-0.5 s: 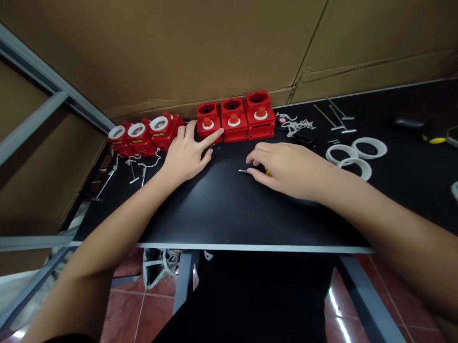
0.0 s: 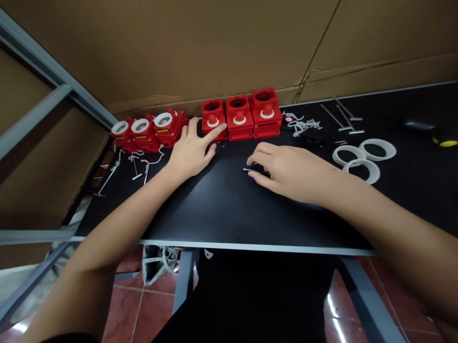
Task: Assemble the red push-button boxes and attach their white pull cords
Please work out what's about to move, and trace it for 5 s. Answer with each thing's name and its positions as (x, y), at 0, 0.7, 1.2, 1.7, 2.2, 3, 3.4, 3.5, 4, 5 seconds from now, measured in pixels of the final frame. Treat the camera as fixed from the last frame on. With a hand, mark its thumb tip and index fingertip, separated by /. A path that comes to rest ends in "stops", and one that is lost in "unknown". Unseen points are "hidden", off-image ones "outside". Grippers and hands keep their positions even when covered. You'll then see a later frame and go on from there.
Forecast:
red box lid with button and round opening: (213, 113) (204, 114) (200, 134) (242, 178) (246, 175) (246, 172) (246, 173) (244, 170) (232, 151) (246, 196)
red box base with switch: (215, 131) (210, 127) (206, 150) (244, 189) (247, 186) (248, 183) (248, 185) (246, 182) (236, 163) (234, 157)
white plastic ring: (377, 149) (377, 149) (377, 149) (377, 149) (377, 149) (383, 145) (384, 96) (373, 87) (289, 135) (257, 194)
green and yellow screwdriver: (275, 176) (273, 177) (282, 170) (270, 153) (257, 153) (257, 141) stops
left hand: (212, 145)/(221, 125) (206, 139)/(203, 125) (198, 163)/(194, 138) (219, 192)/(229, 178) (226, 192)/(232, 173) (230, 196)/(232, 168) (230, 195)/(233, 169) (228, 190)/(231, 168) (224, 172)/(221, 151) (237, 227)/(236, 192)
right hand: (251, 172)/(251, 169) (250, 173)/(250, 172) (268, 172)/(267, 173) (257, 160)/(254, 157) (274, 153)/(268, 146) (360, 141)/(403, 148) (380, 91)/(399, 101) (366, 94)/(380, 94) (295, 136)/(303, 134) (255, 179)/(276, 185)

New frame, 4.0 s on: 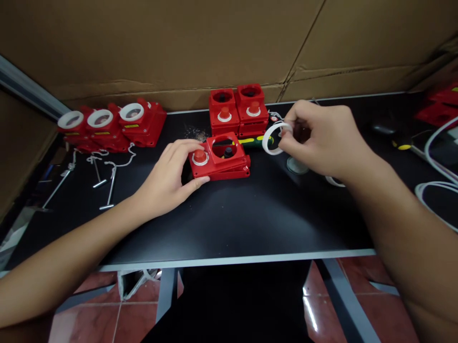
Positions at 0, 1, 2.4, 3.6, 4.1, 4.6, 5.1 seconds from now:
red box lid with button and round opening: (218, 154) (236, 208) (230, 200) stops
white plastic ring: (278, 138) (246, 204) (239, 193) stops
left hand: (208, 177)/(204, 154) (225, 241)/(223, 200) (217, 213)/(221, 196) stops
right hand: (281, 138)/(290, 137) (244, 186)/(265, 191) (251, 204)/(277, 203) (251, 204)/(274, 204) (251, 204)/(272, 204) (247, 206)/(272, 202) (241, 207)/(266, 199)

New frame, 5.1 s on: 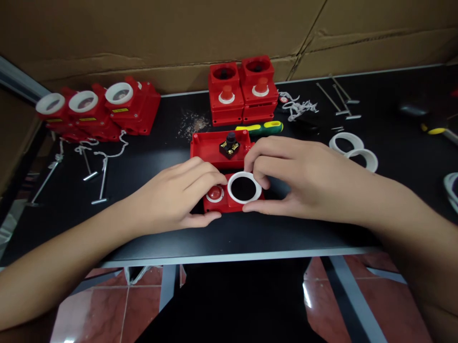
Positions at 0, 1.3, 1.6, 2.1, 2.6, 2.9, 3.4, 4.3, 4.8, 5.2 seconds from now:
right hand: (245, 202)/(273, 192) (255, 201)/(237, 184) (248, 205)/(230, 185) (249, 206)/(238, 187) (257, 203)/(236, 190) (243, 207)/(237, 184) (261, 201)/(237, 191) (255, 200)/(242, 187) (239, 203)/(245, 180) unknown

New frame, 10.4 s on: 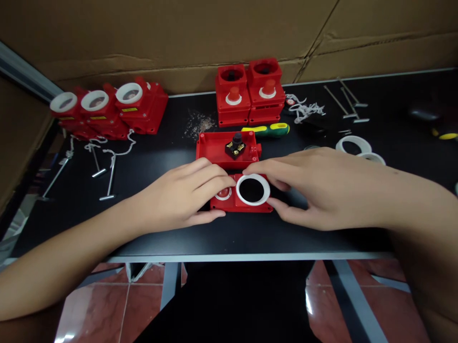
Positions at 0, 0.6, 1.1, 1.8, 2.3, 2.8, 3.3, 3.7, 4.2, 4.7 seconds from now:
black square plate with red-white button: (313, 130) (313, 130) (313, 130) (313, 130) (313, 130) (313, 130) (313, 130) (313, 130) (313, 130) (320, 123)
left hand: (224, 208)/(231, 187) (224, 208)/(230, 187) (223, 207)/(231, 186) (223, 207)/(225, 191) (224, 209)/(225, 194) (224, 208)/(227, 194) (223, 208)/(227, 194) (222, 208)/(228, 194) (223, 208)/(227, 195) (224, 211)/(227, 200)
right hand: (270, 200)/(251, 191) (258, 198)/(261, 183) (268, 199)/(254, 188) (270, 198)/(253, 189) (253, 204)/(271, 187) (270, 201)/(262, 193) (263, 201)/(259, 186) (269, 200)/(257, 195) (262, 201)/(256, 188) (300, 142)/(298, 144)

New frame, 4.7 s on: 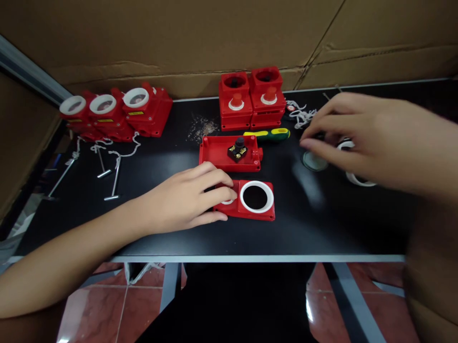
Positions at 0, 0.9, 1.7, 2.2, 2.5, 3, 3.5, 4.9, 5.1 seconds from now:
red box base with switch: (229, 153) (229, 153) (229, 153) (229, 153) (231, 155) (236, 158) stops
black square plate with red-white button: (319, 129) (328, 121) (316, 105) (266, 132) (268, 131) (254, 141) (248, 146) stops
left hand: (225, 213)/(228, 202) (224, 213)/(228, 200) (226, 212)/(228, 198) (219, 189)/(225, 186) (205, 171)/(214, 157) (213, 181)/(223, 170) (214, 181)/(222, 173) stops
right hand: (300, 146)/(298, 149) (328, 116)/(329, 116) (303, 114)/(317, 90) (264, 151)/(278, 116) (265, 158)/(281, 115) (253, 164)/(263, 129) (249, 165)/(256, 139) (330, 79)/(346, 91) (332, 122)/(327, 123)

